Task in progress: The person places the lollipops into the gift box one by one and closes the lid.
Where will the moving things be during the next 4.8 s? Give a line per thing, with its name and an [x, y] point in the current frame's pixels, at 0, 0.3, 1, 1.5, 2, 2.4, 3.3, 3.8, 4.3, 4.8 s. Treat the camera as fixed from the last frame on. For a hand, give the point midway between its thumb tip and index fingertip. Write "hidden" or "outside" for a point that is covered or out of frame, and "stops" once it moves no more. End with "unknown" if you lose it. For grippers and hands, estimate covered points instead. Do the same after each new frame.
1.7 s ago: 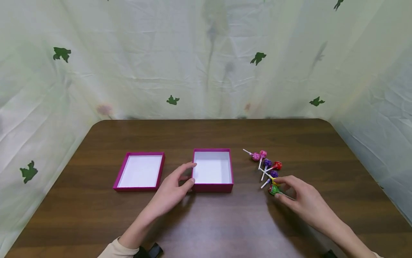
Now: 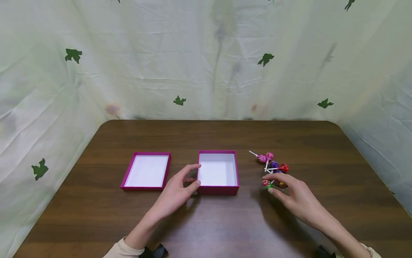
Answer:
green lollipop: [267, 184] [258, 178] [237, 168] [223, 162] [211, 161] [206, 164] [203, 166] stops
right hand: [259, 185] [251, 179] [230, 170] [216, 163] [204, 162] [200, 165] [199, 166] [198, 164] [211, 161] [244, 157]

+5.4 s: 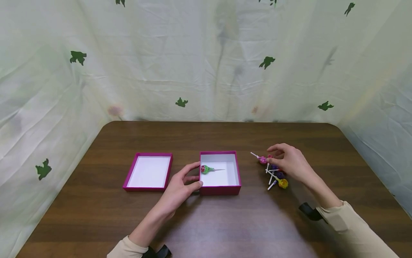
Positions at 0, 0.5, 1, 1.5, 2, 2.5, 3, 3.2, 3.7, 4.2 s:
pink lollipop: [263, 160] [262, 160] [263, 152] [268, 150] [266, 150] [257, 150] [240, 156] [234, 157] [217, 161] [206, 169]
right hand: [261, 156] [255, 161] [256, 154] [260, 151] [257, 152] [249, 152] [234, 160] [227, 160] [210, 164] [201, 171]

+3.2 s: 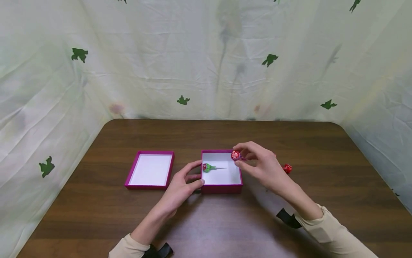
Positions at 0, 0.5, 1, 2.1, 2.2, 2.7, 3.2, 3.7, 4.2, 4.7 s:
pink lollipop: [236, 156] [219, 159] [208, 167] stops
right hand: [229, 159] [211, 162] [203, 170] [202, 169] [202, 169] [202, 167] [208, 163] [233, 156] [255, 151] [264, 154]

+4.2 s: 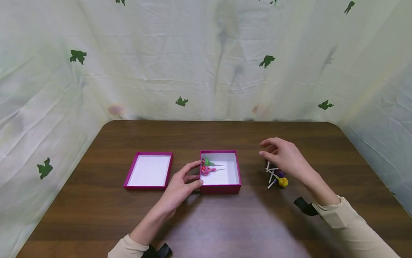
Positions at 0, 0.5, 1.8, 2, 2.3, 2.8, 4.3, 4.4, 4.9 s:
pink lollipop: [270, 157] [270, 157] [262, 145] [256, 144] [246, 144] [225, 150] [206, 174] stops
right hand: [253, 151] [262, 154] [252, 146] [248, 146] [238, 147] [218, 153] [201, 176] [201, 177] [199, 178]

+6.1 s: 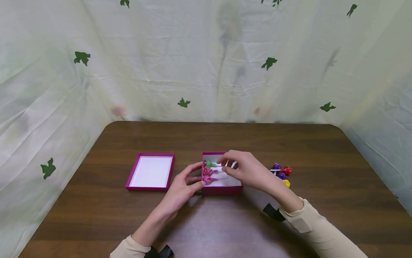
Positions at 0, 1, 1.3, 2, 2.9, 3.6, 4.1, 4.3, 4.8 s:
yellow lollipop: [286, 183] [286, 183] [286, 183] [284, 186] [274, 182] [266, 176] [256, 169] [251, 168] [236, 166]
right hand: [214, 168] [261, 169] [271, 178] [274, 189] [267, 184] [258, 178] [248, 172] [243, 171] [228, 169]

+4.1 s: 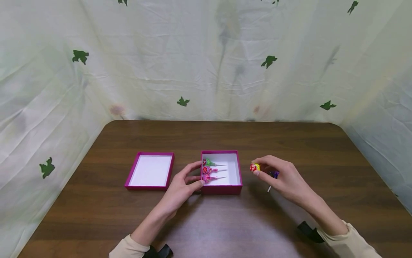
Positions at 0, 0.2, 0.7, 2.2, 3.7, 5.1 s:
yellow lollipop: [255, 168] [250, 168] [234, 166] [210, 181] stops
right hand: [247, 171] [242, 170] [227, 168] [204, 182] [206, 184] [235, 166]

